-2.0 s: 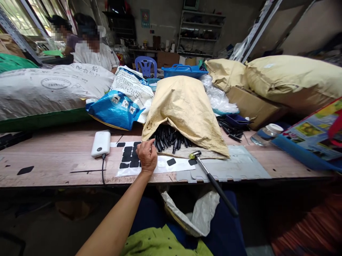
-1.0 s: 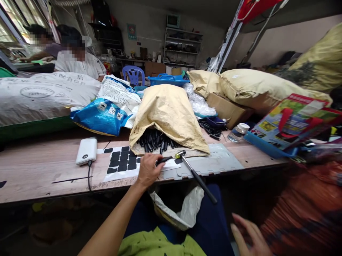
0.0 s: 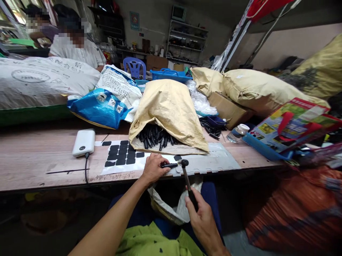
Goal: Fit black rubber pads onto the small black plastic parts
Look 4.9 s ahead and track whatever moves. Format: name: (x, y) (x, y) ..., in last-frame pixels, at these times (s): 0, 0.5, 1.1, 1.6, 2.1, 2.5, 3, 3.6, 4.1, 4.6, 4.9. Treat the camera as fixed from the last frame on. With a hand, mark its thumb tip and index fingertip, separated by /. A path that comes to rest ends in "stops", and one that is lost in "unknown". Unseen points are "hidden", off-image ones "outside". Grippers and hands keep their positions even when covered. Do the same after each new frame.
small mallet with black handle: (189, 188) (180, 183) (193, 171) (195, 173) (197, 175) stops
small black plastic part: (169, 166) (167, 166) (169, 166) (160, 153) (163, 161) (172, 180) (176, 192) (175, 193) (174, 192) (176, 195) (178, 201)
left hand: (169, 169)/(169, 165) (169, 168)/(169, 164) (169, 168)/(170, 164) (163, 155)/(163, 154) (166, 162)/(164, 163) (174, 178)/(173, 181) (177, 189)/(171, 197) (176, 188)/(173, 193) (175, 185)/(172, 191) (176, 189)/(175, 192) (176, 191)/(177, 195)
right hand: (186, 196)/(185, 186) (179, 191)/(178, 182) (194, 180)/(194, 169) (196, 181)/(196, 170) (176, 187)/(177, 175) (175, 190)/(177, 189) (176, 198)/(181, 206) (175, 201)/(181, 207) (173, 200)/(178, 204) (176, 200)/(182, 210) (177, 203)/(183, 216)

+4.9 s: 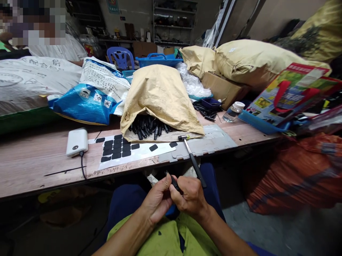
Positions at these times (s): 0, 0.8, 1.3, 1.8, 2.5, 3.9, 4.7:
small mallet with black handle: (193, 158) (193, 158) (193, 158) (193, 158) (187, 163) (192, 152) (194, 157)
left hand: (171, 174)/(174, 178) (174, 192)/(174, 192) (159, 131)/(155, 131) (162, 152)/(160, 150) (164, 153)/(162, 150) (161, 150)/(163, 148) (161, 150)/(164, 151)
right hand: (173, 185)/(180, 196) (176, 182)/(181, 189) (178, 188)/(179, 193) (196, 171)/(196, 163) (187, 169)/(183, 163) (194, 157)/(190, 149) (162, 152)/(168, 153)

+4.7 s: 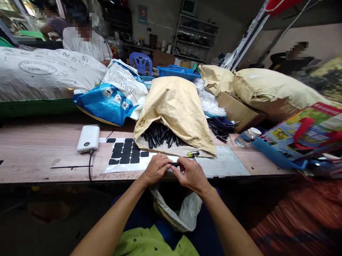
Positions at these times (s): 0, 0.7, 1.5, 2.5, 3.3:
small black plastic part: (175, 165) (176, 167) (184, 193) (183, 198) hidden
left hand: (171, 164)/(174, 165) (172, 164)/(175, 166) (183, 195)/(187, 194) (181, 202)/(183, 197) (177, 210)/(180, 206)
right hand: (173, 167)/(179, 169) (172, 165)/(179, 173) (186, 192)/(195, 205) (185, 203)/(187, 209) (177, 202)/(186, 213)

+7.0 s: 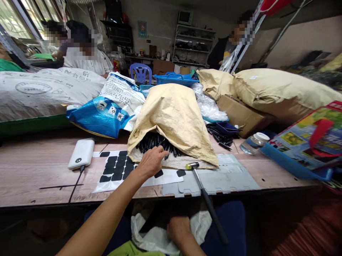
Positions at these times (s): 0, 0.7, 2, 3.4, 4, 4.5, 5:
small mallet with black handle: (205, 194) (205, 194) (186, 192) (210, 184) stops
small black plastic part: hidden (168, 169) (165, 173) (167, 173) (173, 184) (171, 187) (174, 186)
left hand: (160, 157)/(168, 155) (169, 172)/(169, 168) (167, 176)/(167, 172) (169, 175)/(170, 173) (171, 181)/(174, 181) (170, 183)/(173, 184) (172, 183)/(173, 184)

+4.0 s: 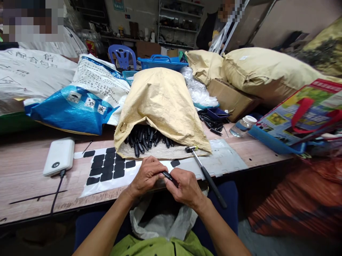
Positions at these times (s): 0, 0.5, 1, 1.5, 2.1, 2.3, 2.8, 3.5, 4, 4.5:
right hand: (167, 179)/(171, 182) (165, 181)/(169, 186) (167, 181)/(169, 183) (165, 180)/(171, 184) (167, 183)/(172, 181) (167, 181)/(171, 179) (168, 179)/(173, 179) (170, 172)/(171, 176) (170, 174)/(171, 174) (170, 177)/(171, 174)

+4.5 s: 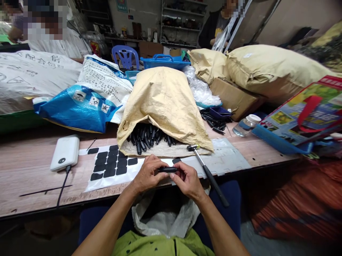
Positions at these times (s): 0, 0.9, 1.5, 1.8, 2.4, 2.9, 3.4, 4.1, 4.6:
small mallet with black handle: (206, 169) (206, 169) (206, 169) (206, 169) (206, 169) (206, 168) (190, 178) (186, 178) (202, 168)
small black plastic part: hidden hidden (138, 146) (146, 152) (166, 161) (168, 163) (167, 162) (167, 162) (159, 152)
left hand: (169, 174)/(169, 168) (158, 161)/(160, 160) (140, 150)/(136, 152) (149, 155)/(146, 153) (166, 162)/(165, 159) (167, 166)/(166, 162) (166, 166)/(166, 162) (166, 166)/(166, 161) (162, 157)/(161, 155)
right hand: (171, 175)/(172, 172) (181, 202)/(183, 204) (176, 201)/(176, 200) (174, 201)/(174, 200) (198, 176)/(196, 172) (205, 167)/(205, 165) (186, 179)/(183, 163) (184, 177)/(178, 164) (197, 164)/(195, 156)

